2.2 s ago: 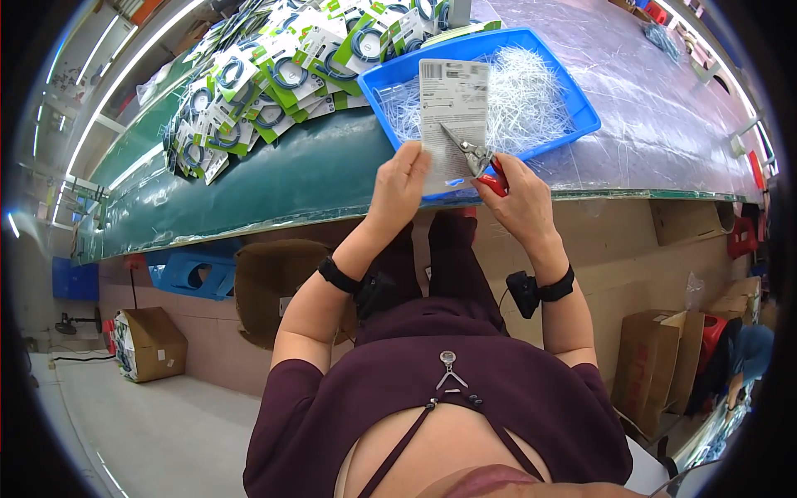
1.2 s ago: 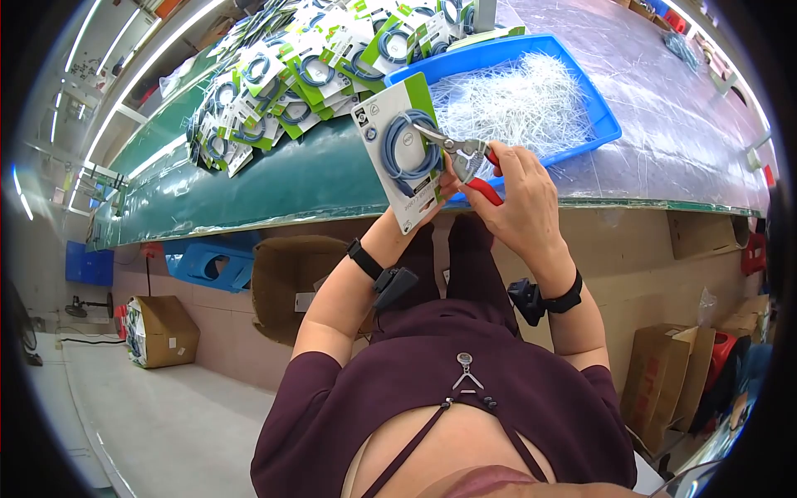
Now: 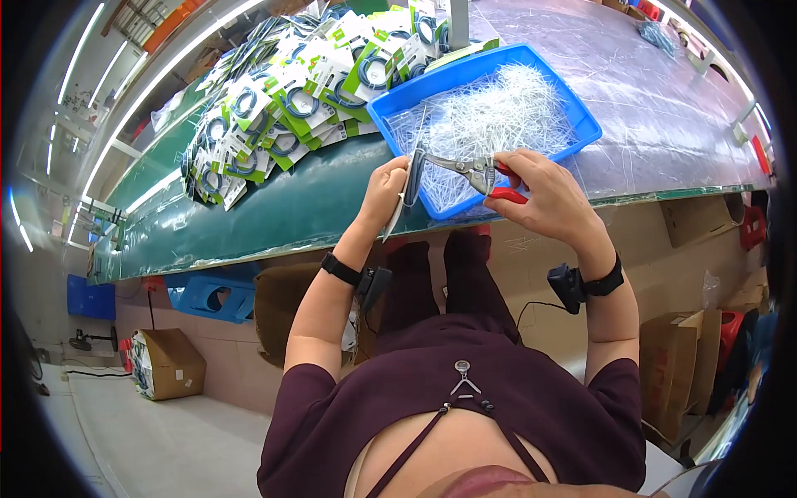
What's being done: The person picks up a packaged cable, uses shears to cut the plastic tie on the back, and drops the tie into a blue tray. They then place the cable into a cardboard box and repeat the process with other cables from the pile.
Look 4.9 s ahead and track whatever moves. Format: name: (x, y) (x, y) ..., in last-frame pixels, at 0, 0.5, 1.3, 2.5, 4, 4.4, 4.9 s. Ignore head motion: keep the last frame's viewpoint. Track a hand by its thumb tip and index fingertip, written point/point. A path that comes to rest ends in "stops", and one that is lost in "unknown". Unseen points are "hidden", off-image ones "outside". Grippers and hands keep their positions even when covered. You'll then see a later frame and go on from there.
red-handled shears: (481, 173) (509, 158) (488, 173) (500, 170) (555, 119) (545, 137) (502, 163)
blue cable on green-white card: (410, 177) (414, 159) (415, 166) (419, 161) (280, 289) hidden hidden
left hand: (401, 170)/(413, 177) (417, 157)/(421, 172) (424, 167)/(425, 181) (419, 160)/(421, 175) (283, 297)/(292, 299) (273, 271)/(267, 263) (352, 163)/(361, 155)
right hand: (495, 202)/(500, 161) (501, 188)/(495, 179) (494, 204)/(509, 165) (499, 202)/(503, 176) (533, 128)/(534, 110) (534, 132)/(527, 122) (497, 170)/(499, 151)

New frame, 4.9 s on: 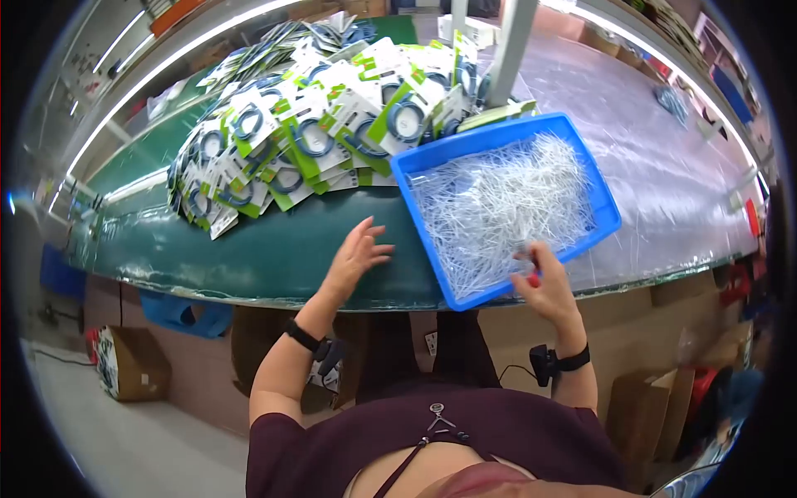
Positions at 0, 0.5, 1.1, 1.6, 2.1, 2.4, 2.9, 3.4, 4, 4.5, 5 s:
red-handled shears: (528, 264) (519, 289) (526, 278) (525, 278) (529, 279) (526, 278) (541, 261) (532, 260) stops
blue cable on green-white card: hidden hidden hidden hidden hidden hidden hidden hidden (418, 41) (438, 41) (383, 86)
blue cable on green-white card: (405, 118) (405, 118) (405, 118) (379, 186) (352, 210) (383, 270) stops
blue cable on green-white card: hidden hidden hidden (410, 139) (377, 154) (422, 218) stops
left hand: (366, 235)/(374, 220) (447, 146)/(445, 130) (462, 104)/(471, 88) (395, 156)/(410, 142) (365, 177)/(380, 155) (364, 139)/(383, 114) (494, 98)/(501, 78) (473, 102)/(467, 82) (419, 53)/(390, 34) (388, 37)/(386, 27) unknown
right hand: (521, 272)/(526, 250) (534, 291)/(536, 270) (539, 284)/(541, 263) (535, 285)/(539, 263) (536, 284)/(539, 263) (538, 282)/(542, 261) (547, 280)/(551, 244) (537, 276)/(545, 239) stops

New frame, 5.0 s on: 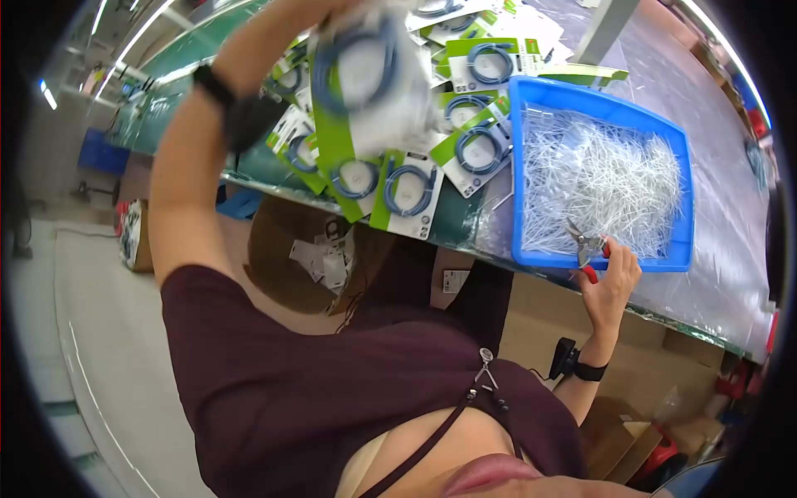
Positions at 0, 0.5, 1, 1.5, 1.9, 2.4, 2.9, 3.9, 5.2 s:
red-handled shears: (587, 249) (586, 248) (588, 248) (550, 263) (527, 255) (533, 260) (522, 261) (558, 325) (559, 287)
blue cable on green-white card: outside (367, 58) (339, 78) (364, 165) (403, 123) (400, 125) (435, 131) (508, 203) (528, 186)

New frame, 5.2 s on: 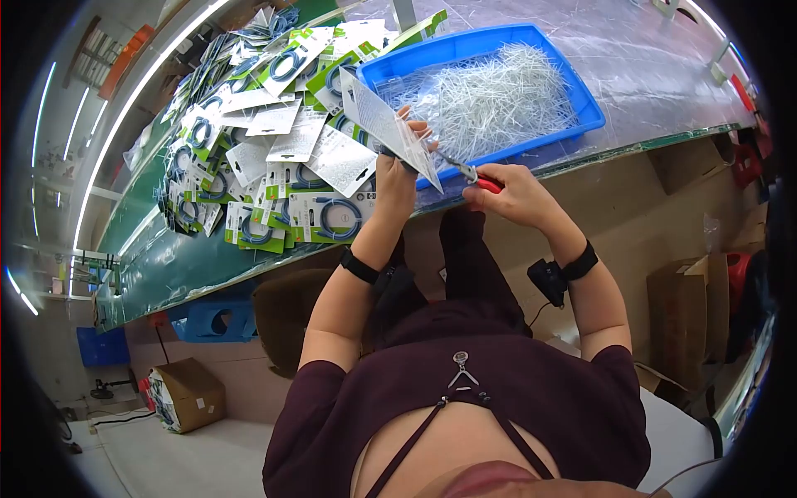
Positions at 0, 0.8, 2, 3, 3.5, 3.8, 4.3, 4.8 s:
red-handled shears: (472, 174) (463, 166) (488, 165) (465, 142) (446, 143) (435, 133) (512, 82) (475, 124)
blue cable on green-white card: (389, 127) (403, 124) (411, 112) (414, 125) (389, 136) (370, 138) (233, 303) hidden
left hand: (414, 133)/(408, 111) (427, 137)/(421, 114) (413, 136)/(400, 133) (433, 158)/(421, 135) (423, 167)/(410, 145) (397, 167)/(387, 147) (242, 318)/(227, 311) (340, 247)/(336, 228)
right hand: (467, 196)/(476, 181) (454, 184)/(465, 173) (492, 184)/(512, 152) (470, 161)/(477, 130) (452, 163)/(457, 127) (436, 154)/(439, 119) (511, 100)/(518, 81) (467, 142)/(477, 118)

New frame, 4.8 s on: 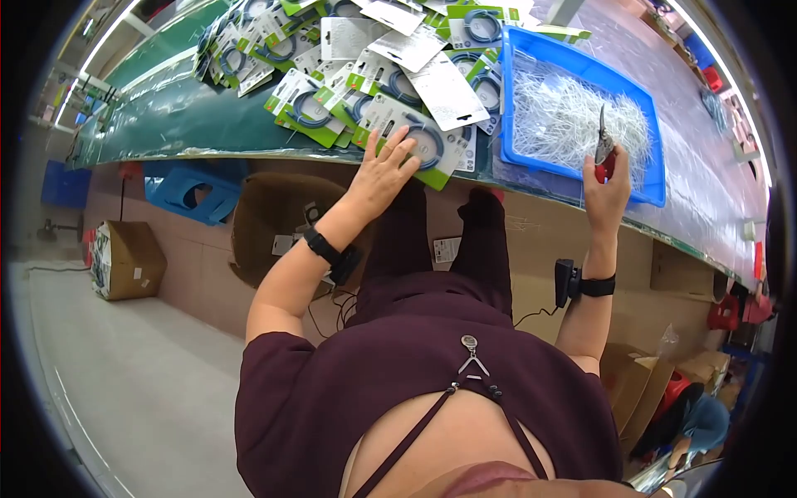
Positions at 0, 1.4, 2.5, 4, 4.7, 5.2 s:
red-handled shears: (604, 147) (571, 176) (572, 169) (573, 181) (581, 182) (573, 166)
blue cable on green-white card: (413, 142) (544, 135) (549, 147) (560, 136) (493, 119) (510, 135)
left hand: (405, 173)/(415, 153) (531, 132)/(536, 128) (542, 145)/(543, 140) (553, 135)/(551, 129) (510, 88)/(549, 95) (544, 113)/(564, 117)
right hand: (589, 155)/(607, 144) (561, 189)/(581, 175) (561, 182)/(578, 168) (563, 199)/(585, 175) (572, 206)/(601, 176) (564, 193)/(595, 162)

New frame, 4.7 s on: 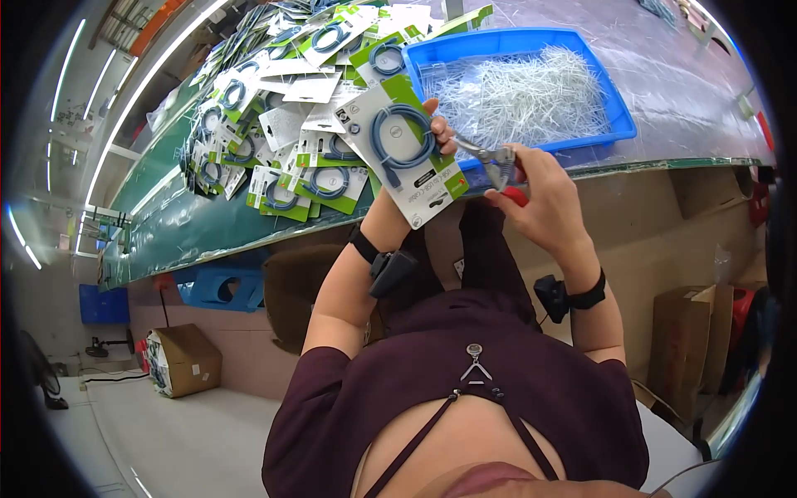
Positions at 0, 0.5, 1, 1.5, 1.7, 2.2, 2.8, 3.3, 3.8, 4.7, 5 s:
red-handled shears: (496, 164) (481, 154) (509, 156) (495, 139) (492, 133) (539, 88) (513, 158) (524, 174) (496, 169) (494, 148) (498, 147)
blue cable on green-white card: (403, 147) (425, 153) (438, 151) (460, 181) (449, 179) (298, 300) hidden hidden hidden hidden hidden
blue cable on green-white card: (393, 174) (393, 174) (393, 174) (393, 174) (393, 174) (393, 174) (401, 169) (388, 202) (405, 136) (441, 113) (443, 108)
left hand: (396, 116)/(433, 101) (430, 122)/(462, 110) (446, 118)/(470, 112) (485, 143)/(499, 150) (457, 142)/(491, 157) (290, 282)/(282, 270) (386, 175)/(361, 162) (371, 210)/(378, 211) (420, 143)/(443, 128) (457, 121)/(463, 97) (463, 124)/(465, 100)
right hand: (498, 191)/(514, 147) (484, 183)/(499, 138) (501, 183)/(510, 152) (496, 156)/(496, 118) (501, 137)/(499, 107) (530, 101)/(539, 87) (504, 170)/(513, 145) (511, 187)/(519, 153) (491, 193)/(502, 153) (492, 167)/(504, 139) (494, 165)/(507, 136)

